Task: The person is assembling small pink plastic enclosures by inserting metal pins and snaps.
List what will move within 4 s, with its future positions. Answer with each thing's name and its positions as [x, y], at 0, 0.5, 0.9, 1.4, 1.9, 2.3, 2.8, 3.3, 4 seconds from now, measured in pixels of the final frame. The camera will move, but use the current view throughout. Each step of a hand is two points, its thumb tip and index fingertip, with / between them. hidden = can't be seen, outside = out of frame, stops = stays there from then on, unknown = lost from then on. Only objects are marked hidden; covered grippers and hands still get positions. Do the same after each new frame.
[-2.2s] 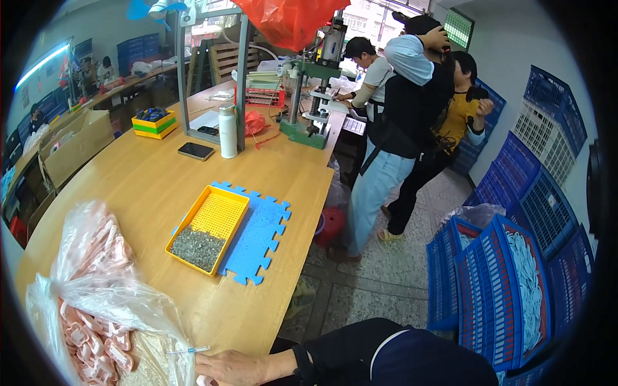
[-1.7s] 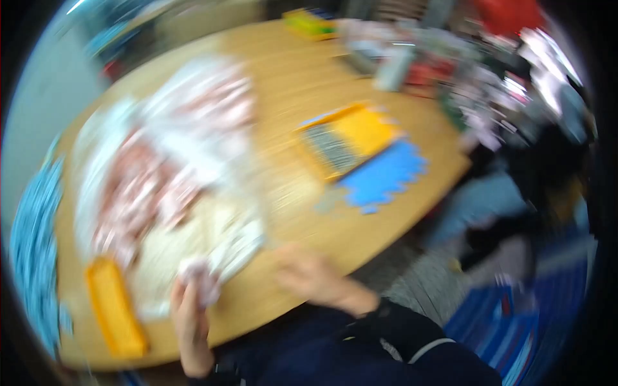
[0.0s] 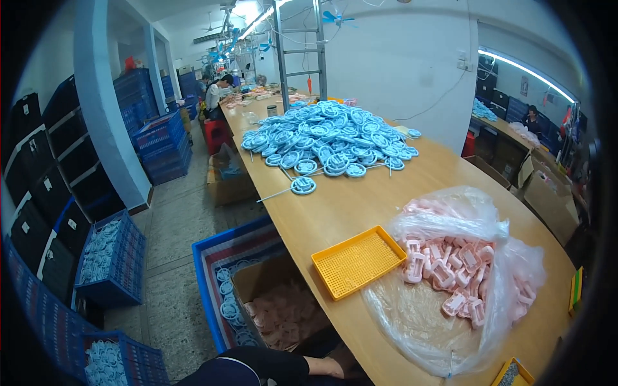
left hand: [321, 348]/[311, 340] [384, 368]/[385, 358] [415, 385]/[421, 377] [351, 373]/[357, 364] outside unknown

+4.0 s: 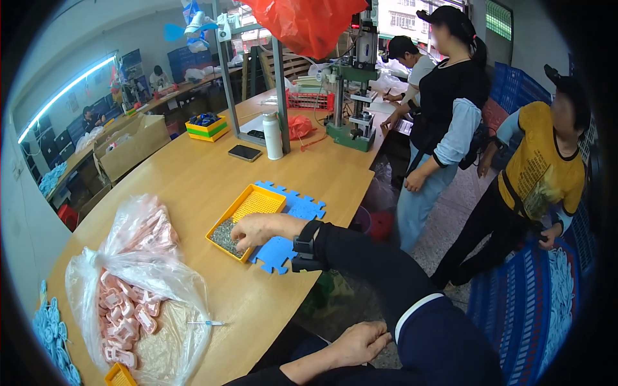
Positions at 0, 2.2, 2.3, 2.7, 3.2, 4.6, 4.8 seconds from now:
left hand: [390, 336]/[383, 341] [259, 364]/[257, 348] [250, 359]/[251, 346] [242, 313]/[240, 292] [252, 313]/[247, 309] [196, 289]/[188, 277] [207, 295]/[204, 284]
right hand: [240, 250]/[237, 241] [191, 367]/[195, 365] [174, 315]/[173, 318] [171, 311]/[174, 312] [171, 317]/[172, 320] [182, 378]/[160, 373] [189, 377]/[173, 374]

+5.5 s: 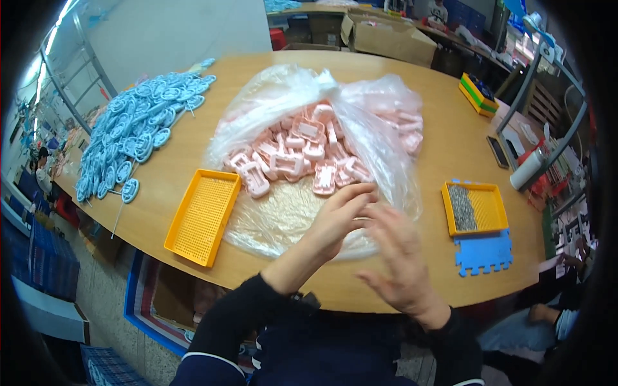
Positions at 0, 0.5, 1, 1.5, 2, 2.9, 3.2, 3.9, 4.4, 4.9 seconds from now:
pink plastic enclosure: hidden hidden hidden hidden hidden [306, 191] [333, 231] [340, 257] [345, 260] [346, 264]
pink plastic enclosure: hidden hidden hidden hidden hidden [270, 179] [299, 201] stops
left hand: [376, 206]/[379, 192] [291, 274]/[277, 243] [289, 266]/[279, 242] [275, 208]/[262, 177] [326, 176]/[314, 155] [314, 206]/[298, 162] [340, 256]/[317, 194] [328, 248]/[324, 240] [333, 259]/[331, 242] [329, 259]/[331, 247]
right hand: [367, 268]/[368, 235] [390, 270]/[400, 233] [386, 280]/[399, 251] [384, 286]/[394, 264] [387, 286]/[393, 266] [386, 286]/[394, 266] [363, 261]/[369, 231] [349, 261]/[344, 246] [353, 263]/[349, 246] [354, 267]/[350, 249]

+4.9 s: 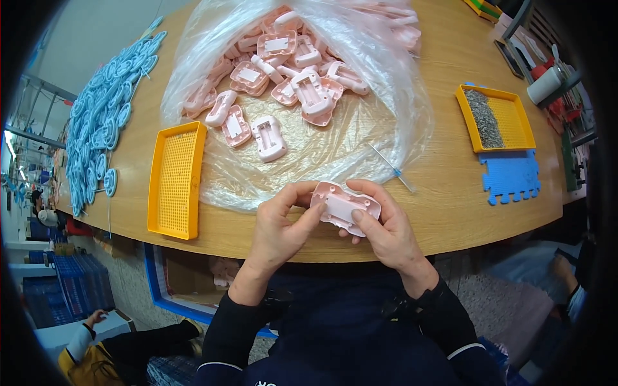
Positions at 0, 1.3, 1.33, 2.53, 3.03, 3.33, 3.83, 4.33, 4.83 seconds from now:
pink plastic enclosure: [345, 207] [333, 161] [333, 161] [306, 182] [329, 187] [326, 190] [285, 177] [312, 208] [370, 218]
small blue-handled screwdriver: [398, 173] hidden hidden [392, 171] [399, 185] [403, 193] [409, 206] [378, 219] [405, 206]
left hand: [321, 204]/[321, 187] [309, 155]/[316, 142] [311, 156]/[316, 143] [282, 161]/[302, 144] [320, 176]/[316, 148] [312, 176]/[318, 153] [258, 160]/[276, 142] [298, 192]/[311, 168] [374, 201]/[384, 183]
right hand: [355, 211]/[347, 185] [345, 161]/[338, 134] [344, 161]/[338, 133] [393, 179]/[385, 163] [357, 198]/[344, 167] [364, 192]/[353, 157] [408, 212]/[404, 198] [385, 231]/[385, 225] [399, 218]/[402, 218]

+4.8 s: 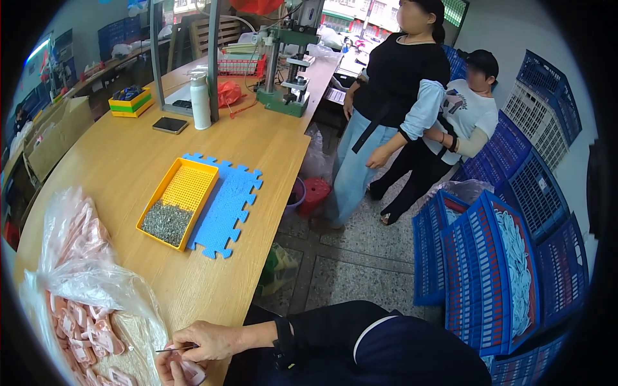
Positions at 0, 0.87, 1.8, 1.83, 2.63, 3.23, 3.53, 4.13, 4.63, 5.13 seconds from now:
pink plastic enclosure: [186, 368] [172, 352] [195, 362] [196, 364] [200, 370] [199, 371] [196, 373] [193, 381] [196, 379] [184, 346]
small blue-handled screwdriver: [180, 348] [186, 341] [183, 339] [183, 338] [178, 358] [177, 363] [175, 362] [174, 377] hidden hidden
left hand: [173, 362]/[168, 345] [191, 359]/[182, 348] [185, 366]/[161, 342] [185, 365]/[163, 341] [192, 375]/[172, 348] [185, 377]/[173, 351] [182, 380]/[171, 352] [183, 384]/[170, 357] [184, 376]/[168, 353] [193, 356]/[188, 339]
right hand: [186, 356]/[190, 352] [197, 356]/[196, 354] [188, 341]/[185, 338] [188, 339]/[184, 336] [186, 360]/[180, 354] [184, 360]/[181, 357] [183, 360]/[178, 357] [184, 371]/[176, 368] [180, 365]/[179, 361] [189, 351]/[179, 341]

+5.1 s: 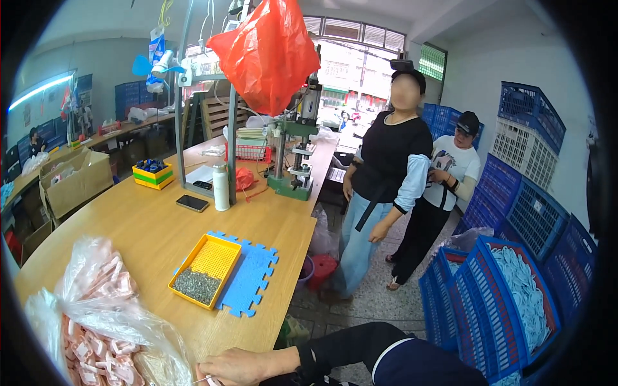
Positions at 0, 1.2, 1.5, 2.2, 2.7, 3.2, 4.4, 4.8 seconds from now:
pink plastic enclosure: [212, 381] outside outside outside outside [209, 385] [286, 364] outside
small blue-handled screwdriver: hidden [208, 385] outside [193, 384] [196, 374] [210, 374] [269, 338] hidden
left hand: outside/[216, 376] outside outside outside outside outside/[211, 385] [277, 363]/[282, 353] outside/[248, 381]
right hand: [217, 385]/[208, 377] outside/[205, 385] outside [157, 382]/[153, 379] [202, 384]/[200, 381] outside/[216, 383] [275, 347]/[266, 347] [244, 379]/[236, 378]

